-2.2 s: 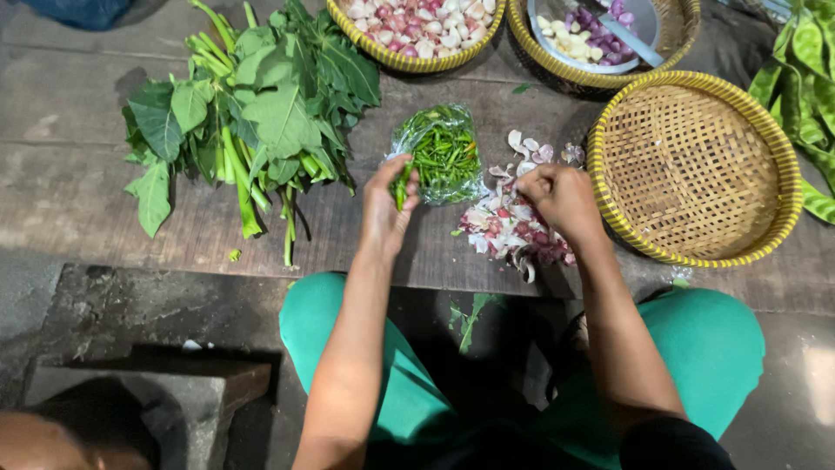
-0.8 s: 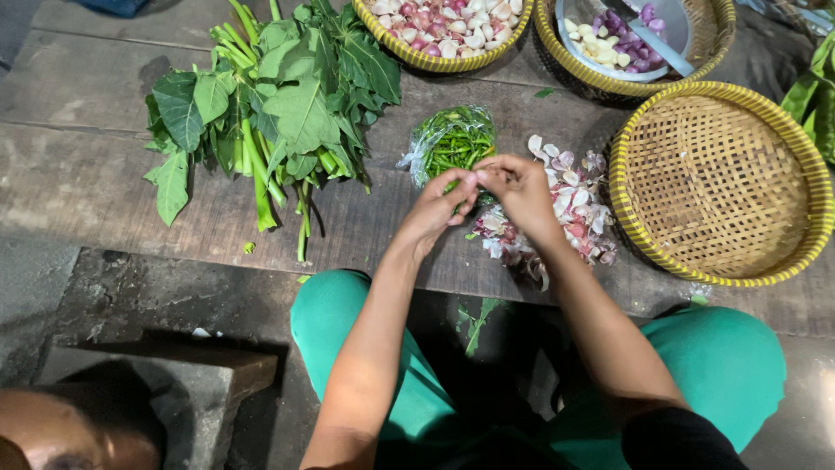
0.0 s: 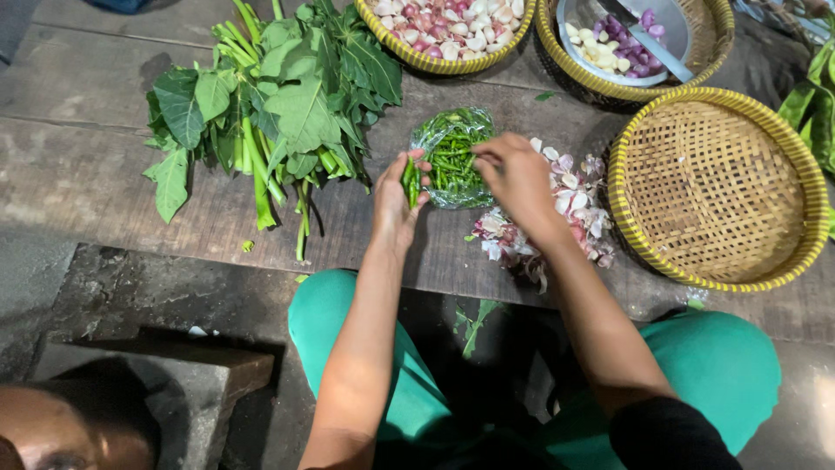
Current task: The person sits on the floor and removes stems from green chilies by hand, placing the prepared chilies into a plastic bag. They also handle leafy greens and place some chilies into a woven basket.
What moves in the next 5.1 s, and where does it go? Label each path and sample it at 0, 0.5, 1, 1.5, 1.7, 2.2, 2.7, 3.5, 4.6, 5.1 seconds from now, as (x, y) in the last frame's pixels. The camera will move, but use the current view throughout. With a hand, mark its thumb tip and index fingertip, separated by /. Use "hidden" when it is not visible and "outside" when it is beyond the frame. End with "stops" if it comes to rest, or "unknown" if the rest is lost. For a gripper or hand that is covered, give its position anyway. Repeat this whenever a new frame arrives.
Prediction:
bunch of green chilies: (412, 181) (413, 181) (457, 200) (424, 189) (418, 187) (415, 186) (431, 189) (455, 188) (419, 188) (438, 170)
left hand: (403, 154)/(422, 152) (401, 154)/(422, 152) (474, 177)/(481, 182) (423, 162)/(442, 158) (409, 158)/(431, 159) (403, 156)/(424, 159) (426, 161)/(448, 160) (478, 182)/(483, 182) (419, 156)/(431, 149) (464, 161)/(460, 150)
right hand: (476, 163)/(475, 151) (457, 151)/(450, 141) (486, 185)/(483, 181) (530, 199)/(534, 194) (531, 192)/(524, 177) (460, 168)/(448, 149) (467, 142)/(468, 126) (515, 170)/(508, 173) (459, 144)/(459, 136) (472, 138)/(469, 129)

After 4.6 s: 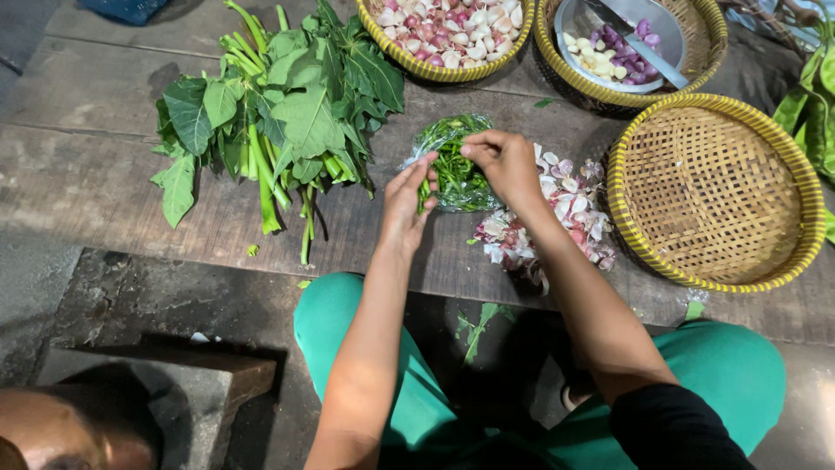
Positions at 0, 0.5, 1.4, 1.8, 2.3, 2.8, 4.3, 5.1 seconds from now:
bunch of green chilies: (424, 193) (442, 176) (412, 184) (407, 183) (408, 182) (423, 178) (426, 187) (464, 201)
left hand: (424, 162)/(436, 155) (468, 167)/(464, 156) (414, 161)/(424, 163) (401, 147)/(415, 166) (402, 152)/(422, 156) (444, 160)/(449, 157) (424, 152)/(440, 159) (454, 167)/(467, 173)
right hand: (463, 150)/(463, 142) (476, 145)/(473, 136) (529, 197)/(526, 186) (452, 185)/(456, 170) (452, 162)/(458, 154) (463, 164)/(467, 159) (453, 166)/(451, 149) (531, 224)/(514, 210)

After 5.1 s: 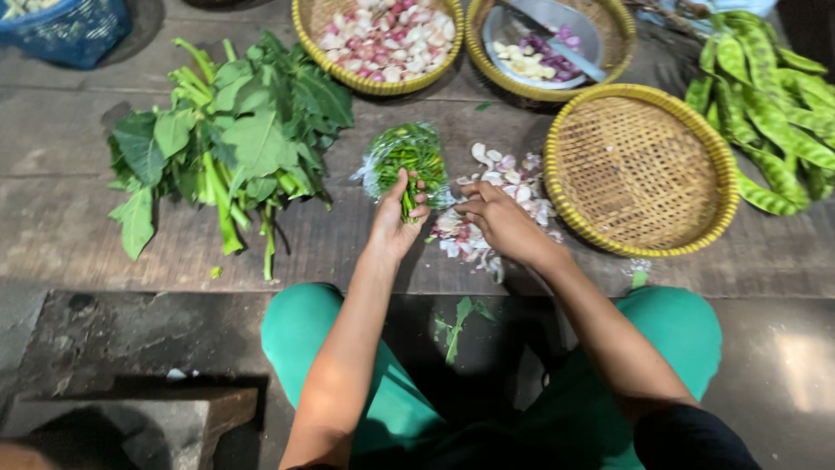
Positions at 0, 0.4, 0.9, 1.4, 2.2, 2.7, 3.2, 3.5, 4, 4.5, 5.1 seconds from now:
bunch of green chilies: (410, 200) (518, 175) (608, 187) stops
bunch of green chilies: hidden hidden hidden hidden hidden hidden (406, 160) (400, 164) (402, 179) (349, 178) (351, 188)
left hand: (400, 172)/(413, 176) (514, 150)/(528, 151) (564, 123)/(579, 126) (493, 162)/(505, 157) (355, 175)/(361, 163) (364, 174)/(370, 162) (400, 169)/(403, 160) (405, 170)/(402, 157) (399, 178)/(403, 168) (337, 168)/(343, 163) (344, 166)/(355, 156)
right hand: (474, 214)/(457, 203) (597, 197)/(592, 185) (605, 197)/(598, 186) (579, 189)/(567, 178) (426, 192)/(430, 191) (399, 179)/(403, 172) (413, 155)/(408, 151) (408, 157)/(410, 155) (433, 170)/(433, 174) (467, 195)/(470, 181) (397, 195)/(397, 185)

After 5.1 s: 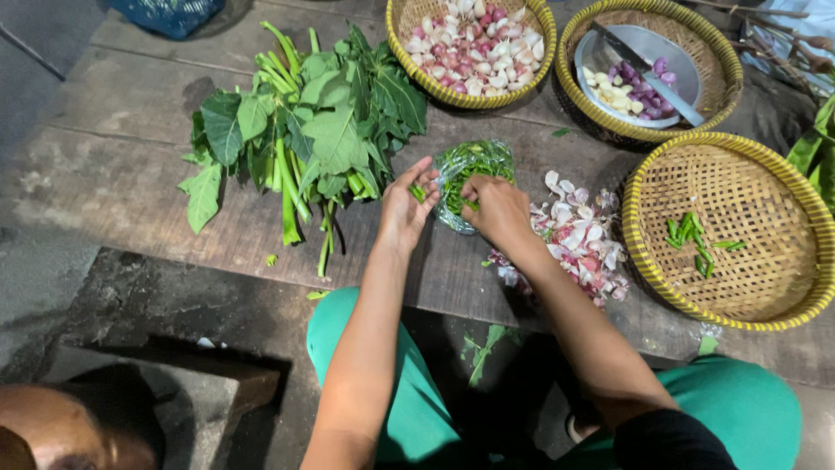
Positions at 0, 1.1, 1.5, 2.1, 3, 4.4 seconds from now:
bunch of green chilies: (419, 192) (443, 190) (437, 185) (433, 192) (451, 187) (419, 187)
left hand: (417, 169)/(429, 160) (477, 187)/(474, 169) (457, 172)/(460, 166) (431, 173)/(444, 165) (466, 175)/(472, 171) (413, 172)/(418, 167)
right hand: (467, 208)/(468, 197) (476, 170)/(477, 161) (472, 185)/(473, 182) (545, 219)/(549, 221) (490, 168)/(485, 161) (472, 205)/(475, 191)

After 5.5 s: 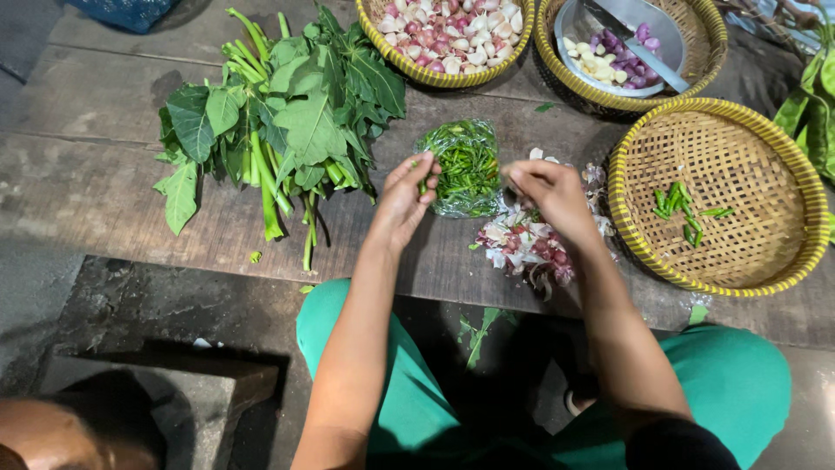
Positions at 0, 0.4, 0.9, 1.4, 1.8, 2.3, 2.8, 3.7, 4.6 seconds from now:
bunch of green chilies: (423, 183) (393, 173) (392, 175) (411, 183) (450, 201) (450, 193) (434, 240) (451, 228) (414, 215)
left hand: (429, 156)/(435, 160) (393, 155)/(395, 150) (379, 149)/(390, 163) (400, 156)/(419, 159) (453, 170)/(473, 178) (477, 191)/(473, 198) (439, 213)/(451, 218) (450, 205)/(464, 211) (408, 197)/(420, 189)
right hand: (515, 177)/(506, 176) (482, 185)/(479, 173) (443, 176)/(439, 160) (483, 164)/(475, 154) (489, 175)/(492, 163) (491, 188)/(492, 188) (514, 214)/(509, 198) (475, 203)/(473, 198) (498, 204)/(494, 191)

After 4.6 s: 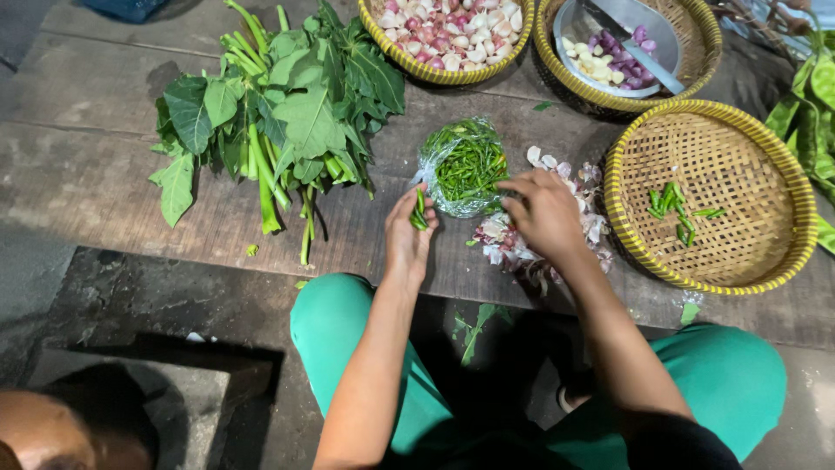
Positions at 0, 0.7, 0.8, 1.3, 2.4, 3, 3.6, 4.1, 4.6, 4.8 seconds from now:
bunch of green chilies: (419, 211) (416, 203) (421, 205) (454, 228) (430, 216) (450, 224) (423, 213) (419, 213) (421, 214) (435, 216)
left hand: (414, 193)/(426, 186) (428, 190)/(433, 187) (440, 192)/(441, 187) (452, 199)/(460, 212) (423, 191)/(435, 189) (441, 198)/(455, 208) (410, 194)/(426, 192) (407, 194)/(422, 192) (410, 193)/(425, 189) (425, 193)/(441, 192)
right hand: (504, 201)/(500, 188) (458, 184)/(456, 175) (457, 193)/(459, 188) (478, 221)/(476, 223) (470, 171)/(476, 165) (475, 223)/(475, 230) (467, 185)/(466, 174) (429, 186)/(435, 163) (464, 162)/(460, 140) (464, 166)/(468, 156)

